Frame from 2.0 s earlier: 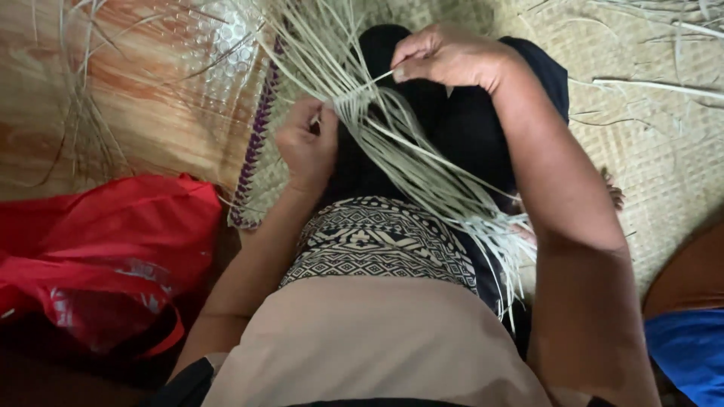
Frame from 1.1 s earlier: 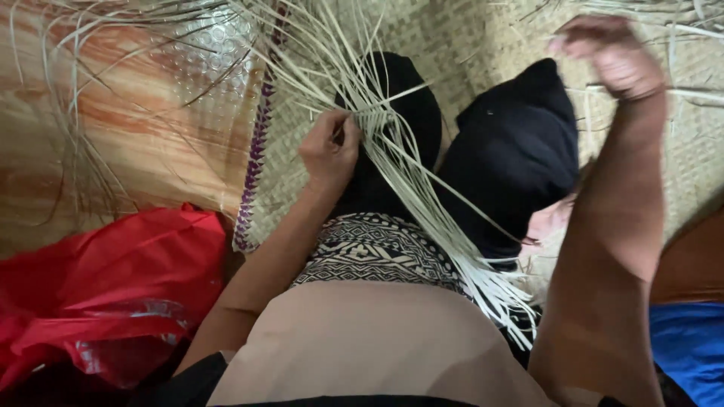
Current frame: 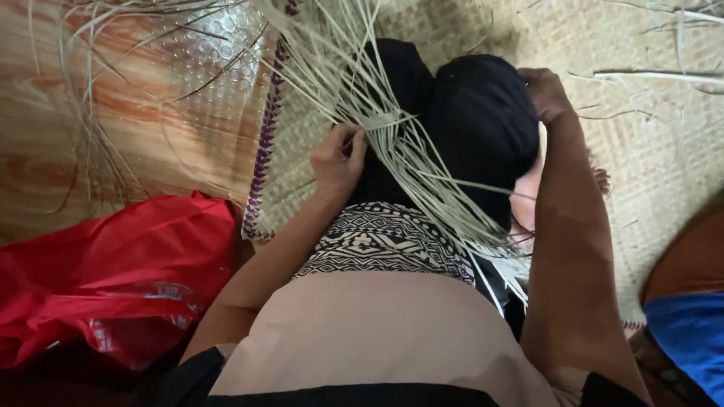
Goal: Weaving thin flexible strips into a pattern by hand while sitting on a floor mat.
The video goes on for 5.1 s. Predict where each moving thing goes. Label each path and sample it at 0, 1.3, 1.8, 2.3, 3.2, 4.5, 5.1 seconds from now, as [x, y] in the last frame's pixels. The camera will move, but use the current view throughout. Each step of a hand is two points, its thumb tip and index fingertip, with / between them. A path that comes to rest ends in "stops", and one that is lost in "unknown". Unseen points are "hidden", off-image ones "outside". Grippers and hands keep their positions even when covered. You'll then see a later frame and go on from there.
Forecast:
bunch of pale, partly woven strips: [382, 124] [396, 115] [396, 113] [387, 119] [384, 115] [384, 122] [380, 112]
left hand: [359, 137]/[356, 136] [373, 128]/[372, 131] [372, 124]/[372, 125] [364, 122]/[362, 125] [361, 122]/[358, 125] [362, 131]/[357, 134] [355, 110]/[351, 112]
right hand: [514, 87]/[516, 88] [564, 28]/[557, 24] [426, 87]/[422, 88] [467, 47]/[457, 48] [458, 57]/[446, 49] [494, 58]/[478, 54] [522, 63]/[512, 65]

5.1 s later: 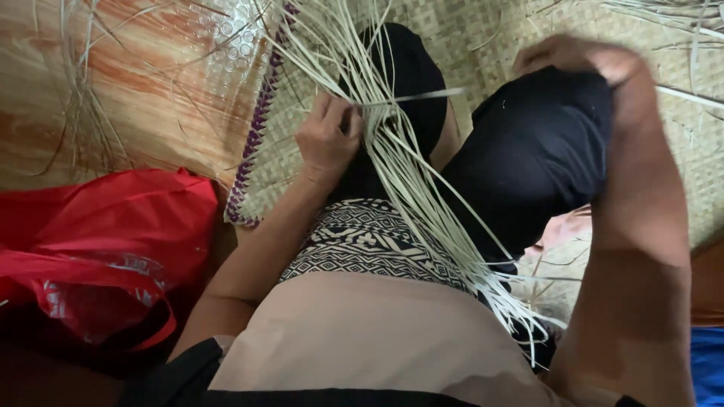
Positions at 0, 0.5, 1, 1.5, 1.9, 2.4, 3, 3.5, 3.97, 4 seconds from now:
bunch of pale, partly woven strips: [378, 111] [380, 116] [379, 115] [373, 108] [372, 90] [381, 104] [380, 104] [387, 108] stops
left hand: [351, 106]/[347, 108] [353, 116]/[350, 113] [350, 115]/[347, 119] [346, 110]/[346, 110] [342, 87]/[340, 86] [359, 109]/[355, 108] [356, 108]/[351, 111] [366, 119]/[360, 120] stops
right hand: [533, 70]/[522, 71] [545, 26]/[534, 20] [414, 99]/[413, 104] [498, 59]/[495, 66] [494, 42]/[486, 46] [492, 53]/[487, 57] [416, 105]/[412, 96] [474, 62]/[474, 71] [482, 64]/[478, 70] [482, 63]/[478, 69]

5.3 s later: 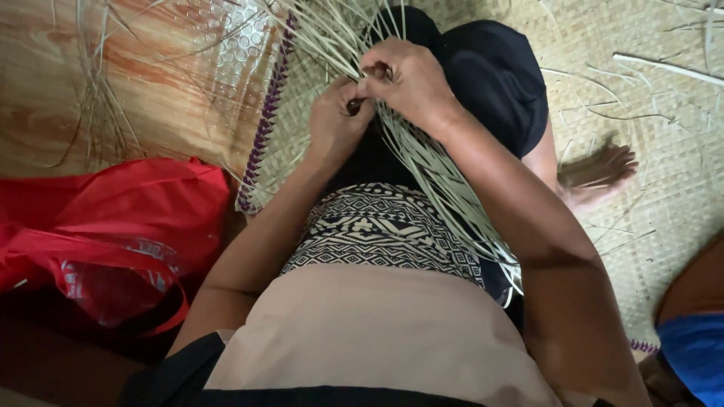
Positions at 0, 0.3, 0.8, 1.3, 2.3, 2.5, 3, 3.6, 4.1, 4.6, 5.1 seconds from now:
right hand: [368, 82]/[365, 69] [364, 86]/[361, 72] [383, 121]/[376, 114] [388, 101]/[385, 94] [384, 116]/[376, 111] [384, 118]/[375, 110] [390, 113]/[382, 107] [384, 102]/[386, 103] [370, 57]/[364, 49] [376, 78]/[375, 70] [384, 62]/[381, 54]

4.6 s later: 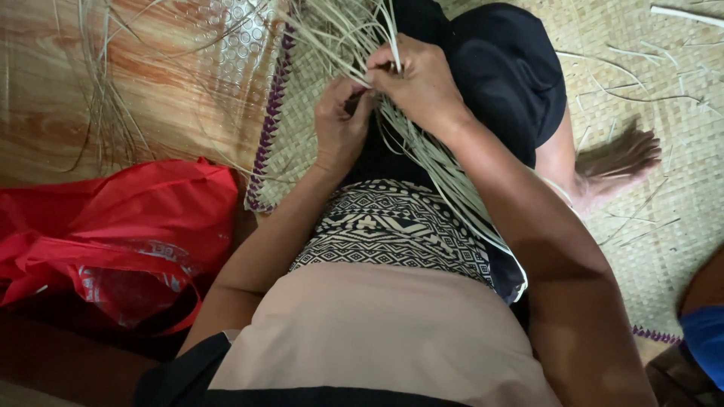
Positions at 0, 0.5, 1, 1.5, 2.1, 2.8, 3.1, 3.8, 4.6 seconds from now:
left hand: [373, 96]/[370, 92] [370, 98]/[369, 92] [369, 98]/[369, 91] [371, 103]/[370, 95] [368, 105]/[367, 96] [377, 100]/[371, 98] [376, 99]/[372, 99] [375, 100]/[375, 106] [375, 101]/[373, 109]
right hand: [374, 78]/[372, 70] [381, 62]/[378, 54] [382, 110]/[386, 108] [382, 99]/[383, 85] [380, 97]/[377, 82] [377, 125]/[391, 136] [395, 95]/[394, 87] [390, 114]/[387, 112] [390, 112]/[387, 114]

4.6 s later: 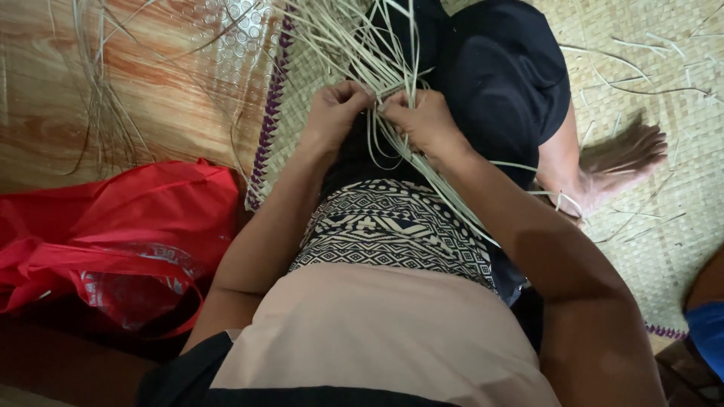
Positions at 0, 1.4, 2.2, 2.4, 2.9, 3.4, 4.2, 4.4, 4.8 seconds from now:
bunch of pale, partly woven strips: [388, 93] [384, 93] [388, 95] [390, 95] [386, 94] [397, 107] [392, 103] [393, 106] [388, 98]
left hand: [372, 101]/[370, 108] [369, 96]/[369, 95] [374, 96]/[374, 98] [374, 98]/[374, 100] [371, 94]/[373, 97] [385, 99]/[384, 97] [379, 101]/[376, 97] stops
right hand: [388, 111]/[385, 113] [383, 103]/[395, 99] [401, 112]/[386, 110] [403, 112]/[390, 108] [388, 101]/[393, 104] [381, 68]/[382, 74] [388, 80]/[387, 74] [383, 87]/[377, 74] [391, 102]/[389, 91]

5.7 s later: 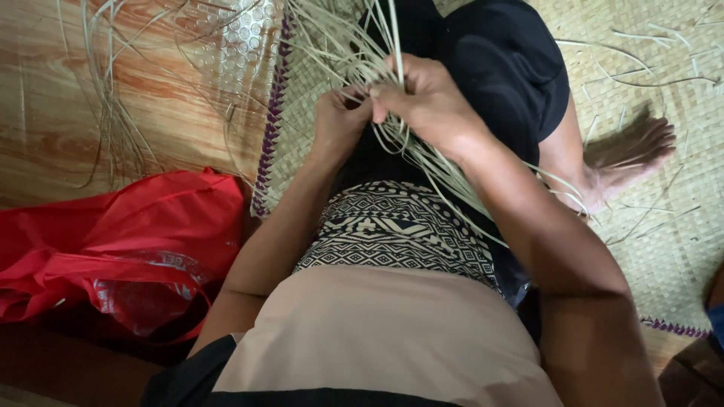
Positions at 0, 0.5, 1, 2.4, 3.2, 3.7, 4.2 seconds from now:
right hand: [377, 94]/[379, 103] [402, 110]/[400, 112] [397, 116]/[390, 115] [381, 70]/[377, 50] [393, 104]/[404, 98] [393, 103]/[399, 94] [408, 76]/[389, 99]

